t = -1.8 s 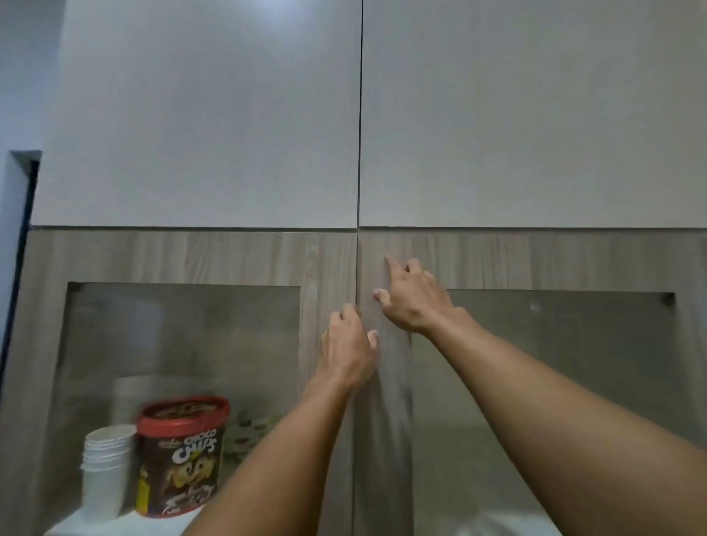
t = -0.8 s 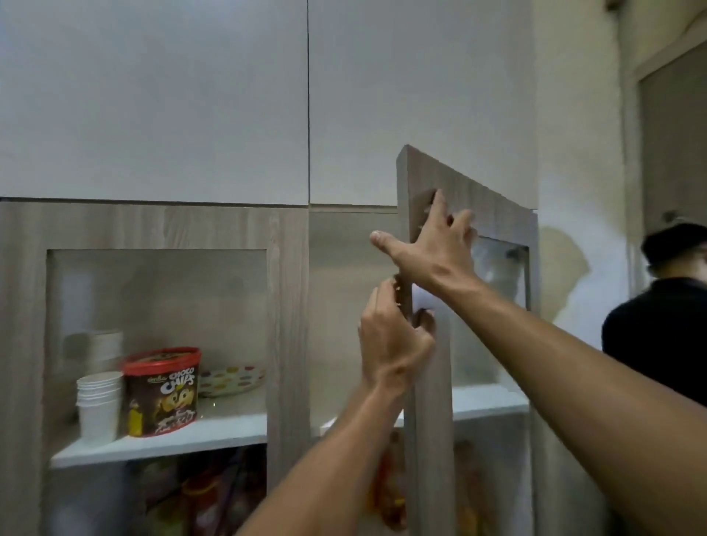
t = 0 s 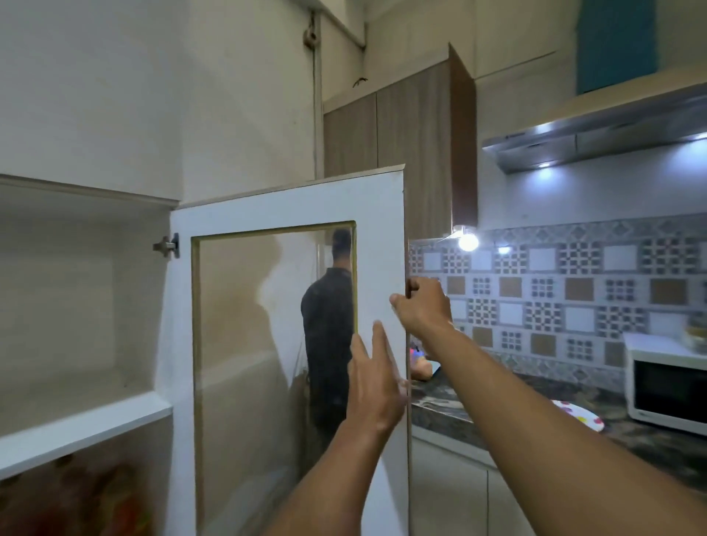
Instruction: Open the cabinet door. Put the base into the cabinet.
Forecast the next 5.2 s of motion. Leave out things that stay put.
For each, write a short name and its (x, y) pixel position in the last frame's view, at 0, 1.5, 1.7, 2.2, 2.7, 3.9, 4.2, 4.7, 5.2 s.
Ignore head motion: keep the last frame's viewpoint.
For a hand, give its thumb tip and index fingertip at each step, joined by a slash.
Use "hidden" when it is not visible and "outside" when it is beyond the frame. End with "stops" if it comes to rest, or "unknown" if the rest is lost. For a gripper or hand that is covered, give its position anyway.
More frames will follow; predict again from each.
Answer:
wood-framed glass cabinet door: (289, 365) hidden hidden hidden hidden hidden (226, 386) (226, 386) hidden
round black kettle base: hidden hidden hidden hidden hidden outside outside (67, 383) (61, 388)

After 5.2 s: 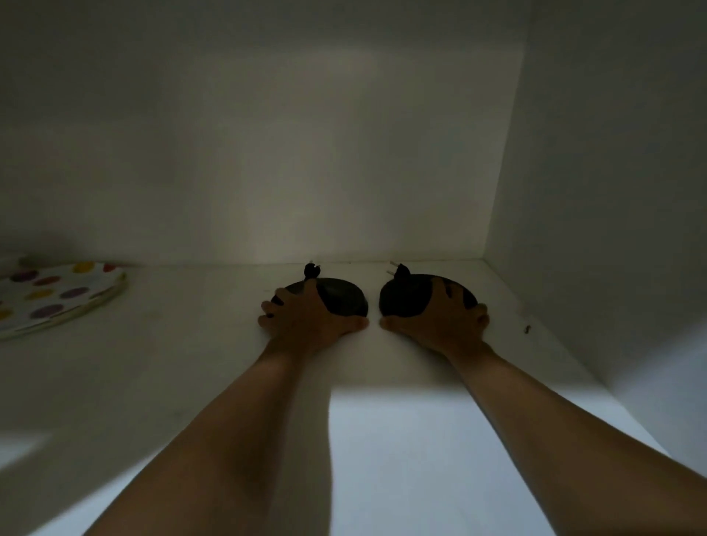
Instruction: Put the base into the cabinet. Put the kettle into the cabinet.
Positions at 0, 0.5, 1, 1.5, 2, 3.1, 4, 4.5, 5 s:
round black kettle base: (320, 302) (317, 324) stops
round black kettle base: (429, 298) (430, 322) stops
steel kettle with black handle: hidden hidden hidden hidden hidden hidden (254, 249) (296, 241) (304, 247)
steel kettle with black handle: hidden hidden hidden hidden hidden hidden (500, 244) (436, 240) (434, 248)
left hand: (368, 319)/(310, 274) (315, 343)/(239, 281) unknown
right hand: (377, 318)/(429, 278) (354, 336)/(409, 277) unknown

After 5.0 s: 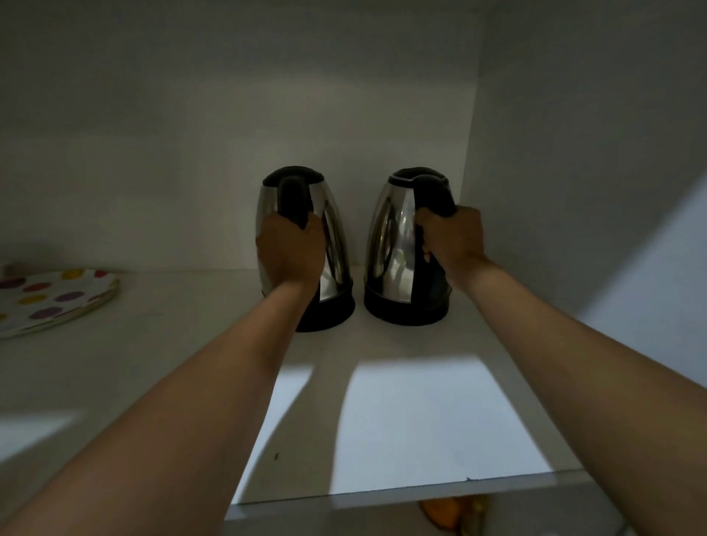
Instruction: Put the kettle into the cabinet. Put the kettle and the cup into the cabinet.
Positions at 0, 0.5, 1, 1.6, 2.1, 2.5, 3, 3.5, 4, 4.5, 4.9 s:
round black kettle base: (320, 317) (315, 314) (335, 309) (350, 295) stops
round black kettle base: (407, 311) (409, 311) (421, 307) (424, 289) stops
steel kettle with black handle: (304, 245) (303, 244) (326, 242) (342, 233) (343, 233) (361, 230) stops
steel kettle with black handle: (411, 243) (413, 243) (428, 241) (431, 230) stops
left hand: (306, 210)/(298, 221) (326, 282)/(297, 272) (348, 290)/(325, 268) (368, 277)/(346, 264) (360, 298)/(328, 281) (360, 317)/(342, 291) unknown
right hand: (421, 217)/(426, 229) (400, 287)/(428, 277) (420, 289)/(452, 273) (423, 277)/(451, 259) (433, 295)/(469, 283) (442, 298)/(463, 281) outside unknown

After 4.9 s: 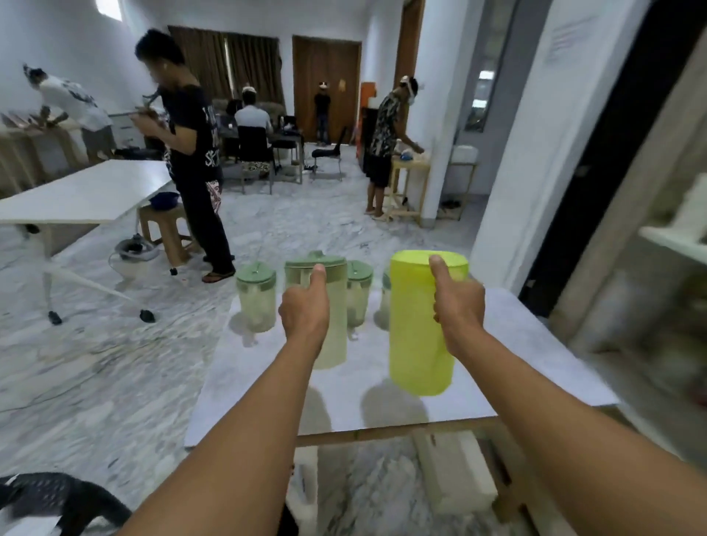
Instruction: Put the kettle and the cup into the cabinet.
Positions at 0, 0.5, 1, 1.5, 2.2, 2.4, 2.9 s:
large lime-green pitcher: (426, 320) outside hidden outside outside outside outside
small clear jug with green lid: (317, 309) outside outside outside outside outside outside
left hand: (317, 264)/(326, 298) outside outside outside outside outside outside
right hand: (435, 252)/(431, 287) outside unknown

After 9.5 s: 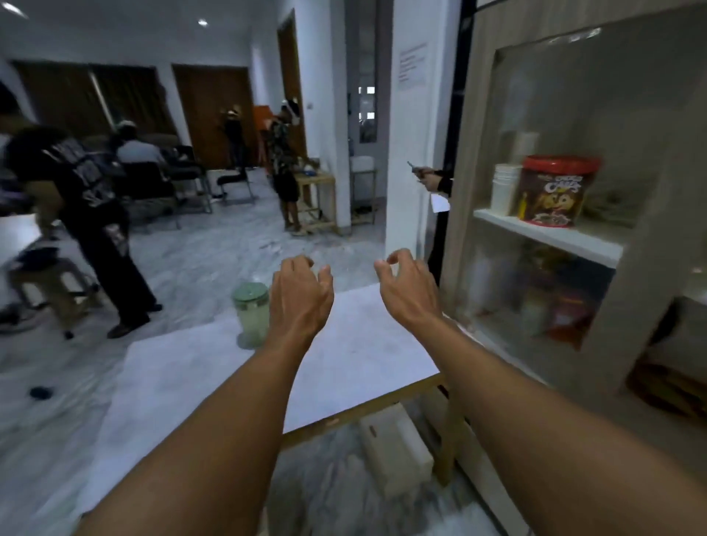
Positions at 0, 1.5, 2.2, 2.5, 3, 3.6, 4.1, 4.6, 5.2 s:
small clear jug with green lid: (253, 314) (250, 302) (360, 250) (541, 256) outside outside outside outside outside
small clear jug with green lid: hidden (290, 292) (410, 268) (633, 295) outside outside outside outside outside
left hand: (322, 265)/(310, 267) (267, 304)/(266, 314) (368, 218)/(368, 237) (559, 199)/(562, 238) outside outside outside outside outside
right hand: (379, 258)/(387, 263) (285, 301)/(291, 312) (417, 230)/(417, 255) (677, 235)/(658, 273) outside outside outside outside outside

